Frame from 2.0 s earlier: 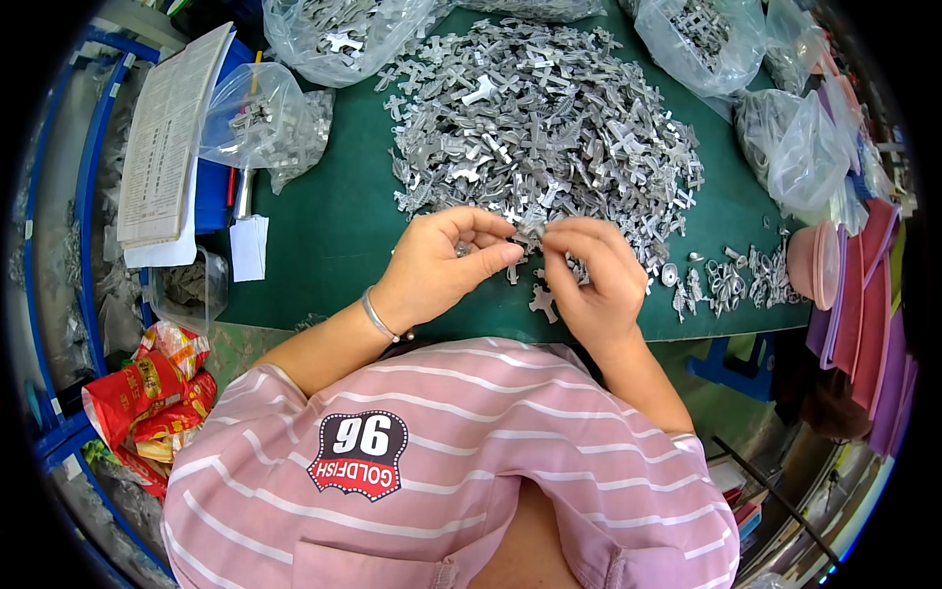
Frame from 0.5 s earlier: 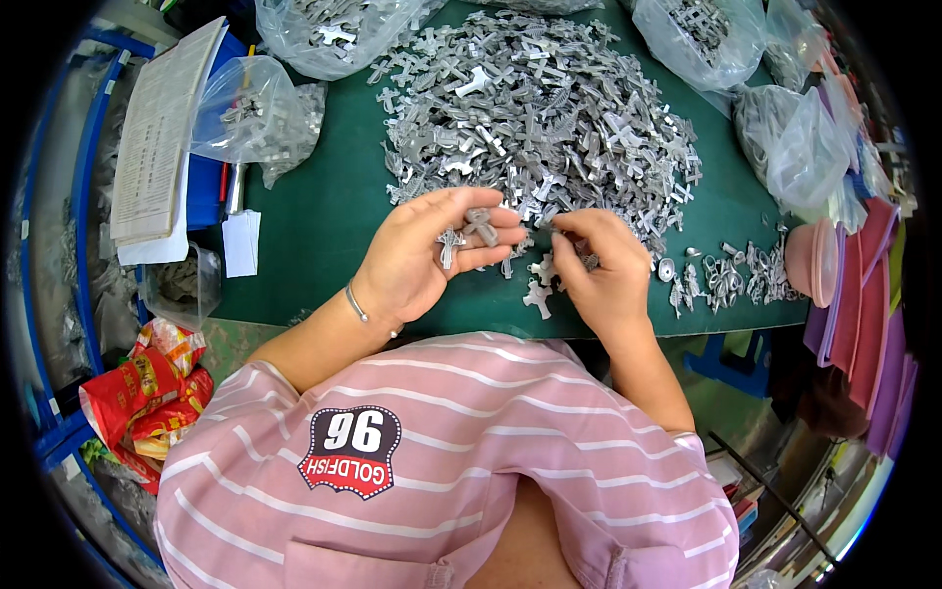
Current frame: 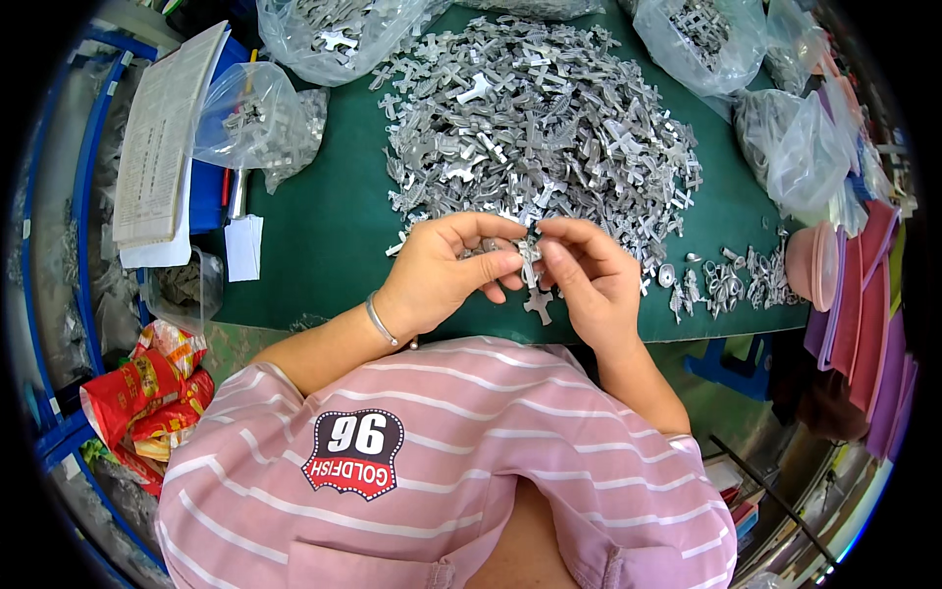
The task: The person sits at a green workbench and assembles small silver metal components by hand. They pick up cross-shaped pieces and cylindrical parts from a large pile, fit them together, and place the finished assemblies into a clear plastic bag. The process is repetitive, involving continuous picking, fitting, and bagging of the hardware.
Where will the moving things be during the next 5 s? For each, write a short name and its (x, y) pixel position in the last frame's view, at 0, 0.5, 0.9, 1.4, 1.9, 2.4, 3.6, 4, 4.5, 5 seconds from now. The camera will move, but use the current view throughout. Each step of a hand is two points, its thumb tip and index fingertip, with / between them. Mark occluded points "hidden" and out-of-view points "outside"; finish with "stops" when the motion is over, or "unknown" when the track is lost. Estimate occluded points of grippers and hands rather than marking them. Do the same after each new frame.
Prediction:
bunch of silver metal crosses: (478, 249) (472, 248) (454, 263) (463, 249) hidden hidden hidden (442, 218) (445, 224) (420, 207)
silver metal cross: hidden hidden hidden hidden hidden hidden hidden (494, 217) (515, 229) hidden
left hand: (514, 254)/(520, 237) (508, 241)/(518, 237) (474, 217)/(479, 234) (503, 253)/(500, 251) (509, 257)/(510, 263) (508, 257)/(513, 258) (465, 226)/(466, 205) (476, 223)/(474, 200) (492, 225)/(498, 217) (462, 199)/(470, 194)
right hand: (549, 250)/(542, 234) (557, 251)/(544, 239) (552, 248)/(559, 235) (538, 263)/(536, 248) (547, 259)/(544, 247) (796, 444)/(787, 458) (528, 239)/(514, 218) (517, 231)/(522, 216) (525, 251)/(535, 243) (507, 247)/(513, 224)

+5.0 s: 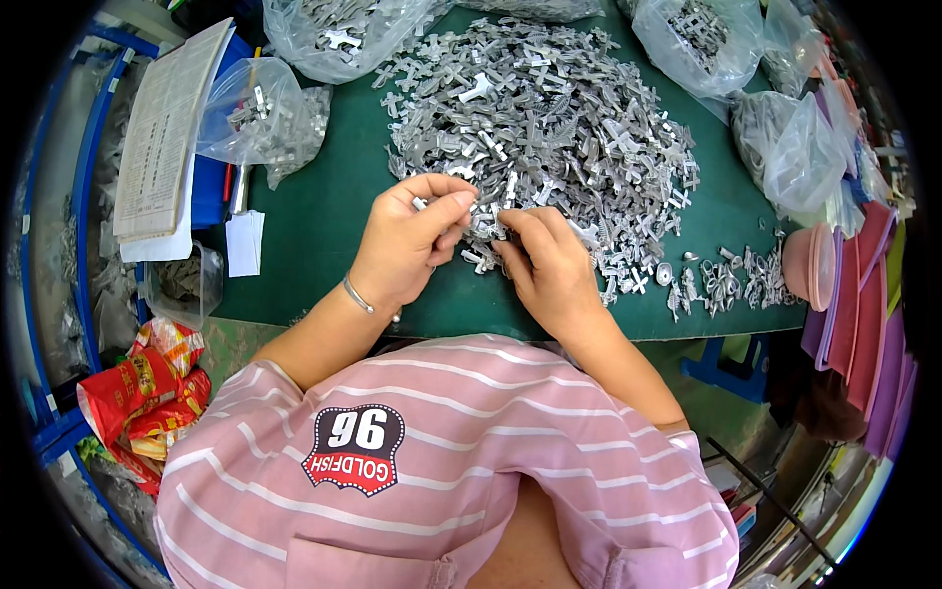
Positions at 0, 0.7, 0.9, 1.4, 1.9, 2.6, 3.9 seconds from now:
bunch of silver metal crosses: (422, 205) (452, 236) (453, 238) (422, 232) (446, 240) (437, 246) (442, 261)
silver metal cross: (493, 225) (526, 237) (529, 238) hidden hidden hidden hidden
silver metal cross: hidden hidden hidden (489, 258) (513, 244) hidden hidden
left hand: (464, 197)/(472, 193) (495, 238)/(501, 230) (495, 237)/(504, 230) (436, 184)/(447, 194) (488, 237)/(492, 241) (452, 200)/(459, 207) (457, 217)/(468, 226)
right hand: (508, 245)/(514, 223) (556, 236)/(553, 214) (558, 235)/(558, 216) (500, 275)/(509, 248) (521, 266)/(529, 226) (518, 277)/(534, 272) (514, 231)/(525, 224)

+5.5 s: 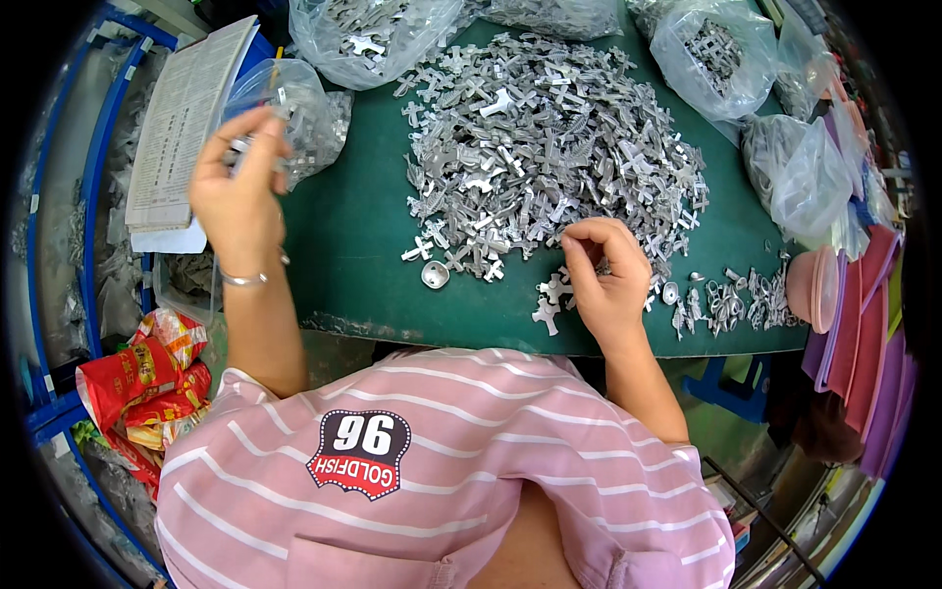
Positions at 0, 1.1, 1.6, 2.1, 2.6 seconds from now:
bunch of silver metal crosses: (238, 150) (481, 257) (457, 258) (477, 259) (477, 267)
left hand: (287, 125)/(280, 113) (513, 244)/(516, 239) (471, 216)/(488, 217) (502, 236)/(508, 232) (498, 232)/(510, 237)
right hand: (568, 244)/(571, 235) (571, 236)/(561, 224) (546, 238)/(550, 225) (549, 246)/(537, 233) (559, 251)/(555, 234)

